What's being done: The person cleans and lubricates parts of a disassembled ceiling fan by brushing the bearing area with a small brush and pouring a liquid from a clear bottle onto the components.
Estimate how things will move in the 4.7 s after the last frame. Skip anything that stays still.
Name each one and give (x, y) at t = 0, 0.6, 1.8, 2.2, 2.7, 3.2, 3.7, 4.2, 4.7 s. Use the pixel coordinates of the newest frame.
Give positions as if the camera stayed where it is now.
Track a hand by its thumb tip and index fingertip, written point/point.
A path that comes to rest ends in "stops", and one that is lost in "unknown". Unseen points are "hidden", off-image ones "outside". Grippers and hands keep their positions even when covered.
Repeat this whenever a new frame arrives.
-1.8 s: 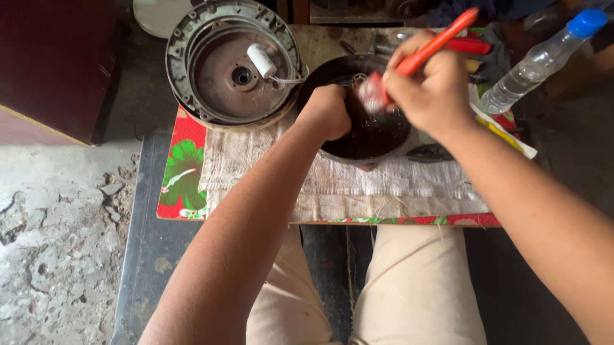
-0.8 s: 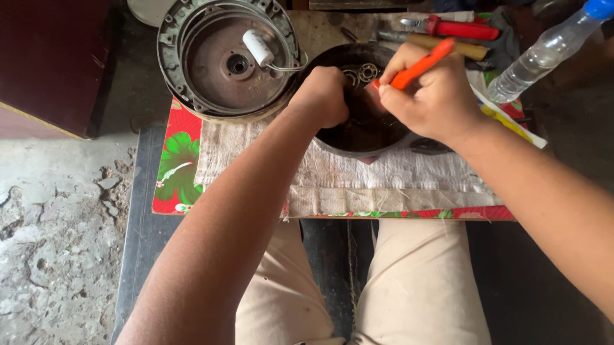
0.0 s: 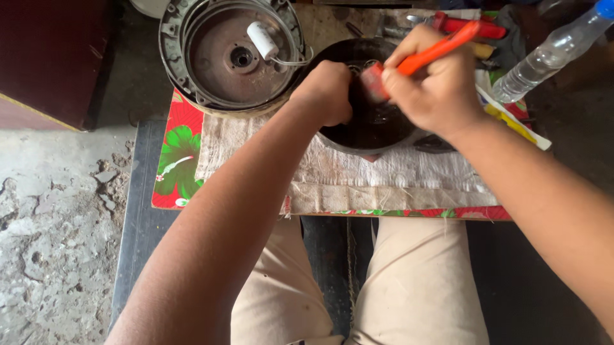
small brush with orange-red handle: (414, 63) (415, 73) (399, 70) (428, 48) (423, 38) (404, 41) (408, 52) (398, 49) (408, 55)
left hand: (345, 117)/(343, 98) (349, 119)/(348, 95) (347, 105)/(351, 88) (354, 114)/(355, 96) (356, 112)/(351, 93) (356, 114)/(352, 95) (345, 108)/(354, 94) (353, 123)/(350, 97) (354, 118)/(351, 95)
right hand: (395, 68)/(404, 71) (380, 98)/(397, 82) (379, 96)/(377, 86) (387, 81)/(387, 70) (387, 75)/(388, 64) (382, 86)/(379, 70) (389, 94)/(381, 74) (383, 88)/(380, 68) (381, 88)/(381, 72)

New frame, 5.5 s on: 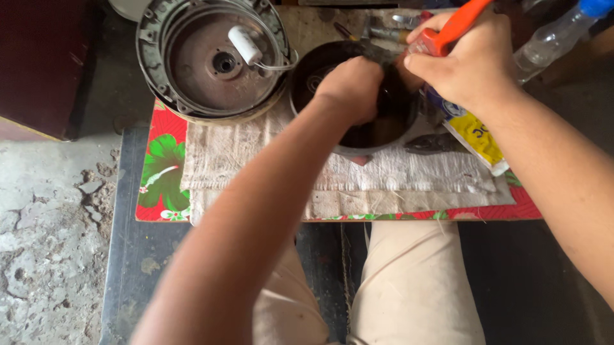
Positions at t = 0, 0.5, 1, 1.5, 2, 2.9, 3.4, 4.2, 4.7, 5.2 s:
small brush with orange-red handle: (441, 38) (383, 38) (396, 43) (399, 49) (392, 47) (406, 54) (402, 58) (407, 72) (405, 57) (404, 54)
steel ball bearing: hidden hidden (348, 108) (350, 111) (350, 111) (317, 128) stops
steel ball bearing: hidden hidden hidden hidden hidden (347, 103) (351, 97) (357, 87) (350, 99) (343, 109)
left hand: (368, 104)/(373, 93) (334, 113)/(332, 100) (343, 117)/(340, 95) (340, 111)/(347, 94) (344, 120)/(345, 94) (338, 115)/(343, 87) (325, 112)/(338, 91) (338, 101)/(337, 91) (328, 110)/(334, 90) (326, 105)/(331, 92)
right hand: (414, 60)/(421, 44) (364, 67)/(368, 58) (369, 84)/(369, 72) (371, 93)/(364, 76) (376, 82)/(370, 66) (369, 86)/(367, 71) (363, 91)/(360, 77) (376, 98)/(373, 82) (363, 87)/(358, 68) (365, 90)/(360, 75)

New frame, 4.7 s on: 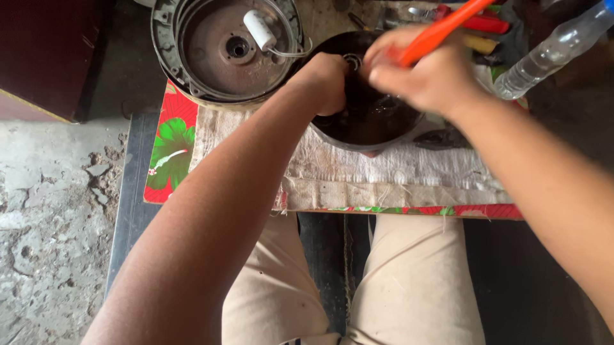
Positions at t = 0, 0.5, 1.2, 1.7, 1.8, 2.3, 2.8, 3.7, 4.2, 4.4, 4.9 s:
small brush with orange-red handle: (420, 46) (419, 43) (414, 43) (413, 44) (415, 48) (453, 33) (411, 39) (404, 49) (416, 40) (415, 45) (402, 44)
steel ball bearing: (360, 89) (353, 99) (355, 99) (356, 97) hidden hidden hidden hidden (362, 90) hidden hidden
left hand: (337, 101)/(343, 80) (335, 95)/(341, 83) (335, 96)/(344, 80) (340, 102)/(348, 82) (342, 109)/(344, 80) (370, 90)/(375, 79) (348, 101)/(352, 85) (355, 112)/(351, 85) (361, 98)/(351, 86) (353, 93)/(360, 70) (344, 93)/(350, 81)
right hand: (375, 76)/(371, 56) (377, 79)/(373, 64) (383, 80)/(378, 63) (382, 81)/(378, 62) (376, 74)/(374, 54) (419, 58)/(424, 44) (380, 68)/(380, 53) (381, 84)/(381, 65) (388, 59)/(385, 46) (385, 73)/(385, 59) (379, 79)/(382, 61)

